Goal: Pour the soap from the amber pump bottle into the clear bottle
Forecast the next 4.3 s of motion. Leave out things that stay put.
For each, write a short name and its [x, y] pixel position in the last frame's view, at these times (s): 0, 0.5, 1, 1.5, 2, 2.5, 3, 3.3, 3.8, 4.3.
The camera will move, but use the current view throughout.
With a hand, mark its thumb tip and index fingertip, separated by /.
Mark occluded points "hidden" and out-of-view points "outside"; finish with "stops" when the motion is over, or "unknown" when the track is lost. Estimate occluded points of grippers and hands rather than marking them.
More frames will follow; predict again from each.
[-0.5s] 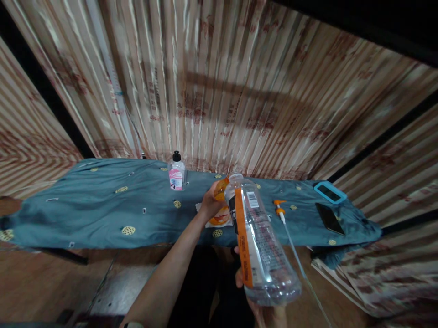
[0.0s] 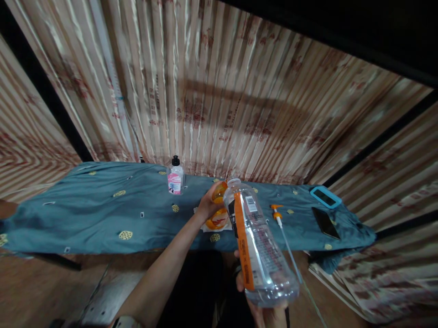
left hand: [228, 203]/[223, 183] [229, 195]/[225, 187] [231, 194]/[225, 186] stops

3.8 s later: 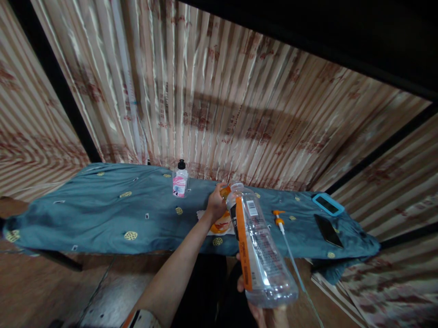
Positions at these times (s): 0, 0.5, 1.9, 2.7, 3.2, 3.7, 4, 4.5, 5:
right hand: [275, 291]/[260, 252] [284, 293]/[255, 274] [282, 298]/[253, 283] [281, 289]/[253, 266] [277, 288]/[254, 278] [278, 285]/[253, 274] [276, 289]/[251, 281] [275, 285]/[251, 281] [277, 282]/[250, 282]

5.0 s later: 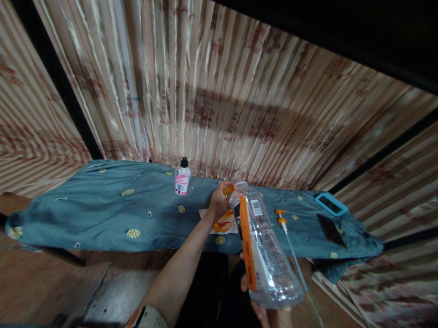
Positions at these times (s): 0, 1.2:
right hand: [285, 284]/[256, 283] [292, 297]/[268, 252]

